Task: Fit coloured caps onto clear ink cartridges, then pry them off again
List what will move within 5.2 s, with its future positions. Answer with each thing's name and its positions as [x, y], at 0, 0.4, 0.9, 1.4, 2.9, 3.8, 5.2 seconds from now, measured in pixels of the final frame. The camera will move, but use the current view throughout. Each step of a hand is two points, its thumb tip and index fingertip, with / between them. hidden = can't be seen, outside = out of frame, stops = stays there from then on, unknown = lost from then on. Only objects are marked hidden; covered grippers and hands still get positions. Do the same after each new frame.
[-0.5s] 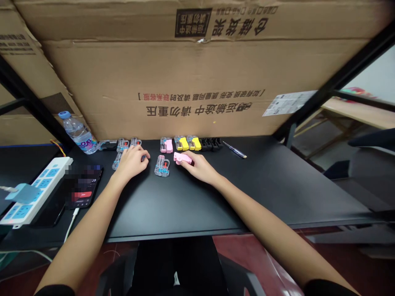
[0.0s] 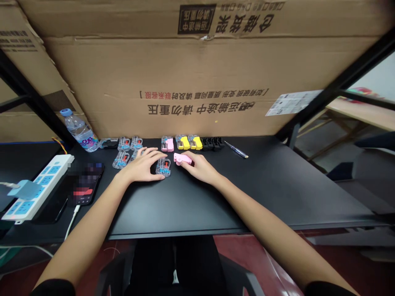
clear ink cartridge: [164, 167] [166, 160] [167, 161] [168, 163] [167, 164] [171, 150] [168, 158]
left hand: [163, 177]/[169, 159] [166, 164]/[168, 159] [169, 154]/[171, 152] [172, 157]/[172, 153] [171, 158]/[171, 155] [172, 160]/[169, 163] [171, 157]/[167, 157]
right hand: [179, 162]/[178, 160] [179, 163]/[178, 161] [181, 159]/[178, 151] [178, 161]/[177, 157] [178, 165]/[174, 161] [181, 152]/[181, 160] [178, 161]/[180, 152]

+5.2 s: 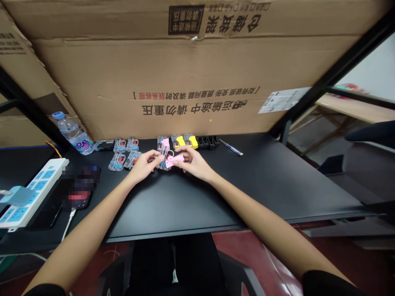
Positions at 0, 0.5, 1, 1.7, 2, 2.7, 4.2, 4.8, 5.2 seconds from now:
pink cap: [175, 160] [175, 154] [175, 151] [174, 150] [172, 158] [155, 159] [151, 150] [154, 148] [157, 144]
clear ink cartridge: [164, 159] [165, 151] [164, 148] [164, 151] [165, 153] [156, 149] [146, 148] [150, 146] [152, 142]
left hand: [166, 157]/[163, 157] [164, 157]/[165, 157] [162, 153]/[160, 159] [164, 155]/[162, 162] [170, 164]/[169, 166] [153, 148]/[150, 149] [153, 155]/[147, 147] [153, 157]/[157, 154] [155, 160]/[157, 149]
right hand: [173, 161]/[176, 152] [174, 158]/[172, 153] [176, 152]/[176, 158] [177, 153]/[178, 160] [170, 163]/[172, 169] [170, 167]/[167, 168] stops

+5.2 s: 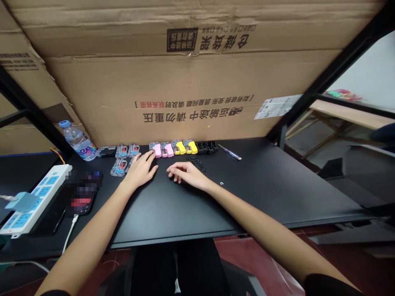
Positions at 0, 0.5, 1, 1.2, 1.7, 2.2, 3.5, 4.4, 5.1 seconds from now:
clear ink cartridge: [133, 165] [133, 165] [137, 165] [138, 165] [147, 167] [154, 168] [157, 169] [156, 169] hidden
black cap: [201, 148] [201, 148] [201, 148] [201, 148] [201, 148] [202, 147] [202, 151] [206, 147] [167, 173]
left hand: [156, 165]/[158, 154] [166, 167]/[165, 155] [132, 154]/[132, 153] [137, 158]/[132, 163] [149, 158]/[143, 167] [154, 165]/[153, 168] [154, 165]/[155, 168] [160, 170]/[159, 167] [172, 186]/[171, 160]
right hand: [169, 169]/[167, 172] [172, 169]/[166, 160] [175, 171]/[170, 166] [176, 171]/[170, 167] [176, 170]/[170, 167] [202, 147]/[198, 142] [203, 158]/[195, 146] [203, 150]/[198, 140] [171, 174]/[166, 167]

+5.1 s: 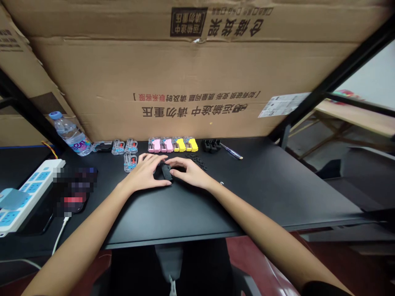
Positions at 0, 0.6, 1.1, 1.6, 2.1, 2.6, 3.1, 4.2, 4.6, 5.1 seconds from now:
left hand: [170, 184]/[170, 157] [168, 179]/[168, 161] [169, 179]/[169, 160] [168, 179]/[170, 160] [169, 180]/[172, 157] [170, 181]/[173, 158] [171, 181]/[173, 161] [161, 157]/[164, 157] [165, 164]/[166, 159] [165, 169]/[171, 163]
right hand: [170, 172]/[164, 164] [203, 145]/[197, 144] [181, 161]/[179, 163] [175, 163]/[172, 162] [168, 167]/[170, 160] [169, 166]/[174, 160] [171, 163]/[174, 161] [182, 167]/[179, 167] [181, 166]/[179, 166] [173, 167]/[169, 160]

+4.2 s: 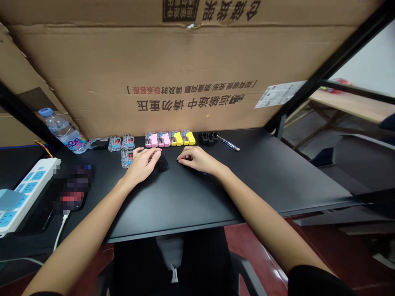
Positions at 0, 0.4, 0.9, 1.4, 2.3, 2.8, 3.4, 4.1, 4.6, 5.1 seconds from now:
black cap: [162, 163] [168, 166] [168, 165] [170, 165] [164, 162] [165, 162] [166, 164] [165, 164] [165, 164] [170, 161]
left hand: [159, 152]/[162, 152] [163, 158]/[164, 154] [163, 164]/[169, 157] [173, 175]/[173, 157] [167, 171]/[168, 153] [167, 171]/[168, 154] [168, 173]/[168, 155] [168, 174]/[169, 156] [168, 173]/[169, 156] [155, 152]/[158, 148]
right hand: [180, 161]/[177, 161] [179, 160]/[177, 160] [171, 161]/[166, 155] [183, 154]/[182, 154] [169, 166]/[171, 164] [167, 165]/[170, 161] [167, 166]/[172, 159] [166, 166]/[172, 161] [166, 165]/[173, 159] [170, 161]/[172, 159]

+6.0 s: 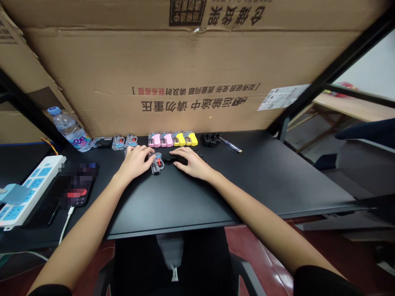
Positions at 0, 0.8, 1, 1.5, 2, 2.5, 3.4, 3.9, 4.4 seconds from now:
left hand: [155, 155]/[155, 154] [167, 176]/[167, 150] [166, 175]/[167, 148] [163, 158]/[165, 147] [164, 158]/[165, 152] [166, 156]/[165, 153] [162, 151]/[165, 151] [163, 153]/[162, 149] [167, 155]/[165, 154]

